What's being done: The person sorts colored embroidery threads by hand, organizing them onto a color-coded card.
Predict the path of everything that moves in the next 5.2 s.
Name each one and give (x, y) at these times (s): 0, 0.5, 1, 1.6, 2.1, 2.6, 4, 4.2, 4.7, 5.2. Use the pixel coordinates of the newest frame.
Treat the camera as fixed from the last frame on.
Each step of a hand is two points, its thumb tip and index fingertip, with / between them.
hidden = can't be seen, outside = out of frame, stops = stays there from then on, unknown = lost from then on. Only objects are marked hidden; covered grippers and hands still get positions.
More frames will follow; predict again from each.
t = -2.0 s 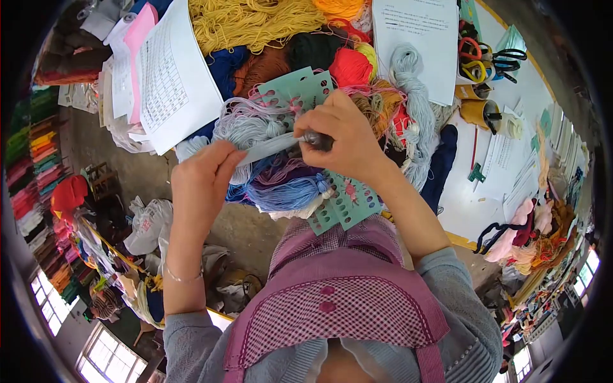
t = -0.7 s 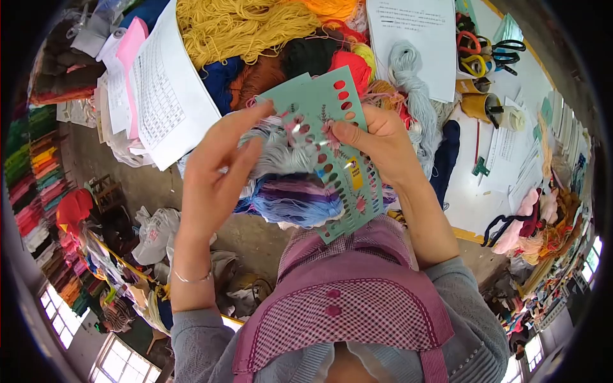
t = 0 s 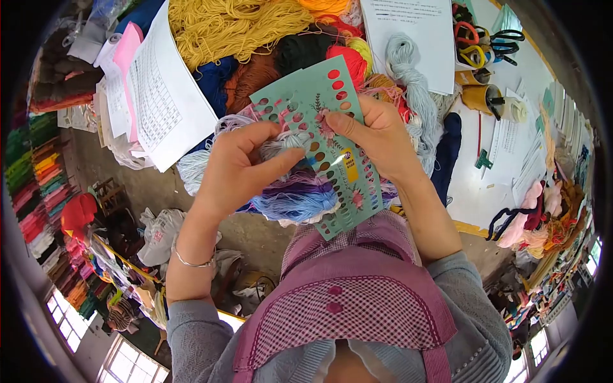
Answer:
green perforated thread card: (337, 146) (323, 155) (338, 153) (348, 144) (348, 143) (344, 141) (337, 145) (344, 147) (347, 151) (361, 147)
pale blue-gray thread skein: (273, 148) (276, 146) (276, 157) (216, 131) (213, 143) (205, 147) (218, 135) (222, 130) (221, 133) (227, 119)
left hand: (295, 158)/(287, 148) (275, 157)/(277, 136) (282, 142)/(281, 119) (299, 136)/(301, 132) (298, 137)/(305, 133) (282, 132)/(285, 117) (271, 214)/(271, 208) (271, 193)/(266, 186) (283, 225)/(283, 218) (267, 155)/(260, 148)
right hand: (331, 120)/(322, 116) (322, 131)/(309, 124) (328, 136)/(319, 123) (343, 127)/(337, 109) (349, 121)/(333, 93) (342, 110)/(331, 89) (346, 138)/(343, 135) (343, 155)/(357, 143) (344, 160)/(344, 143) (363, 145)/(357, 130)

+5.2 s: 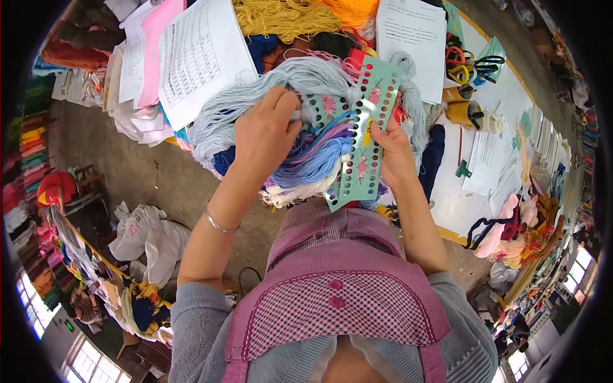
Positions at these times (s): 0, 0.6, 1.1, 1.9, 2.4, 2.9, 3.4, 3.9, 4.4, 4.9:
green perforated thread card: (368, 132) (364, 134) (363, 130) (367, 131) (370, 135) (369, 133) (369, 134) (363, 135) (364, 126) (354, 131)
pale blue-gray thread skein: (259, 88) (264, 83) (262, 90) (257, 90) (258, 92) (259, 91) (260, 89) (256, 91) (254, 98) (238, 107)
left hand: (295, 120)/(294, 109) (294, 115)/(291, 101) (312, 141)/(305, 135) (323, 161)/(320, 154) (308, 140)/(306, 128) (309, 158)/(304, 148) (308, 164)/(306, 154) (291, 137)/(290, 134) (304, 137)/(297, 140) (290, 136)/(298, 147)
right hand: (374, 125)/(369, 114) (369, 131)/(360, 122) (369, 128)/(361, 120) (373, 128)/(365, 122) (378, 130)/(369, 122) (378, 130)/(369, 122) (376, 128)/(367, 123) (364, 136)/(360, 124) (362, 131)/(359, 116) (354, 141)/(354, 117)

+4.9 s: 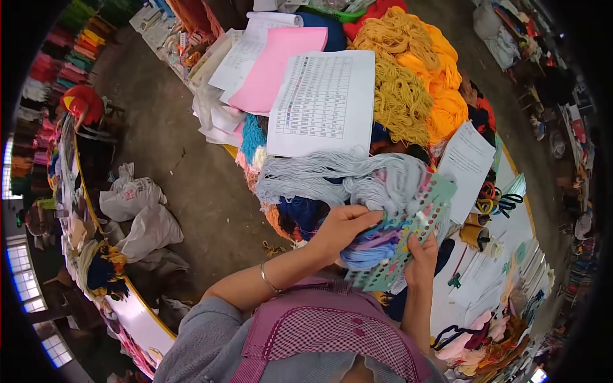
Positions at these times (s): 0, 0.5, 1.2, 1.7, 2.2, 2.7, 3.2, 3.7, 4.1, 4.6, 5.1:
green perforated thread card: (414, 230) (413, 227) (403, 215) (401, 213) (398, 219) (382, 212) (389, 250) stops
pale blue-gray thread skein: (340, 170) (324, 168) (318, 169) (318, 171) (317, 170) (333, 160) (328, 154) stops
large mint green thread skein: hidden hidden hidden hidden hidden hidden hidden hidden (345, 272) (347, 352) (451, 322)
left hand: (379, 217)/(378, 226) (348, 238)/(333, 239) (366, 201)/(362, 205) (364, 198)/(359, 203) (329, 212)/(322, 212) (313, 225)/(307, 225) (296, 250)/(299, 238) (312, 282)/(315, 276) (340, 273)/(344, 263) outside/(335, 379) (392, 341)/(412, 330)
right hand: (410, 236)/(415, 219) (404, 233)/(415, 212) (401, 219)/(405, 208) (400, 213)/(403, 204) (396, 215)/(399, 206) (382, 207)/(389, 202) (387, 263)/(406, 257) (408, 270)/(416, 264) (347, 310)/(346, 306) (383, 311)/(359, 299) (442, 338)/(448, 330)

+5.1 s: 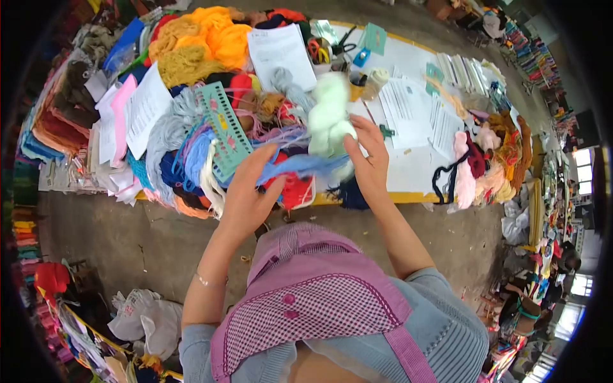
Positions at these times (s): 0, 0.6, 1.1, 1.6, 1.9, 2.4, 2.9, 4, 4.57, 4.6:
large mint green thread skein: (330, 120) (293, 52) (144, 151) (116, 154) (113, 146) (110, 163) (116, 184) (140, 154) (132, 161) (132, 162)
left hand: (281, 181)/(278, 152) (230, 57)/outside (142, 151)/(163, 137) (94, 182)/(99, 174) (108, 174)/(109, 171) (105, 150)/(130, 121) (119, 171)/(141, 160) (154, 141)/(168, 133) (148, 151)/(161, 143) (148, 150)/(160, 143)
right hand: (346, 141)/(346, 131) (339, 51)/(301, 39) (159, 156)/(135, 112) (145, 110)/(139, 103) (113, 130)/(131, 123) (126, 169)/(131, 166) (144, 177)/(144, 175) (176, 133)/(174, 135) (162, 149)/(160, 149) (164, 147)/(162, 147)

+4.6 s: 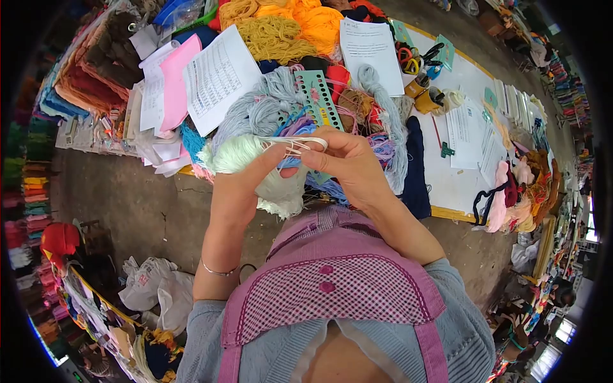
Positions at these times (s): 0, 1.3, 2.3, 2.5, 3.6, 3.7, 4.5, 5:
large mint green thread skein: (244, 158) (262, 171) (240, 161) (238, 160) (237, 158) (238, 158) (236, 160) (238, 164)
left hand: (273, 148)/(283, 140) (252, 140)/(290, 134) (273, 158)/(273, 147) (273, 157)/(274, 146) (268, 147)/(277, 142) (256, 145)/(277, 139) (261, 154)/(267, 148) (275, 160)/(274, 147)
right hand: (308, 153)/(297, 149) (289, 160)/(282, 159) (295, 160)/(287, 155) (297, 154)/(292, 152) (309, 135)/(297, 132) (312, 132)/(302, 132) (294, 157)/(286, 154) (290, 156)/(285, 153)

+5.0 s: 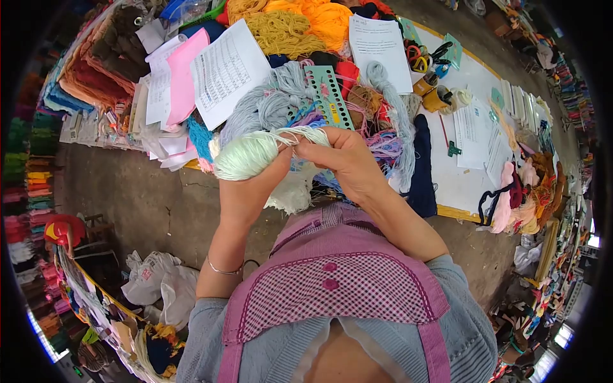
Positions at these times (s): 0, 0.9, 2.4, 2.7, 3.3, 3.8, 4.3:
large mint green thread skein: (249, 157) (261, 165) (253, 161) (235, 178) (210, 188) (178, 210) (258, 143)
thin mint green thread bundle: hidden hidden hidden (328, 157) (431, 87) (459, 92) (344, 106)
left hand: (287, 154)/(286, 141) (267, 135)/(282, 136) (282, 152)/(292, 144) (178, 158)/(175, 187) (145, 199)/(145, 214) (202, 182)/(208, 163) (293, 120)/(293, 121)
right hand: (302, 150)/(297, 147) (317, 150)/(303, 142) (311, 152)/(300, 148) (360, 161)/(353, 166) (498, 65)/(498, 70) (463, 76)/(461, 82) (306, 111)/(305, 110)

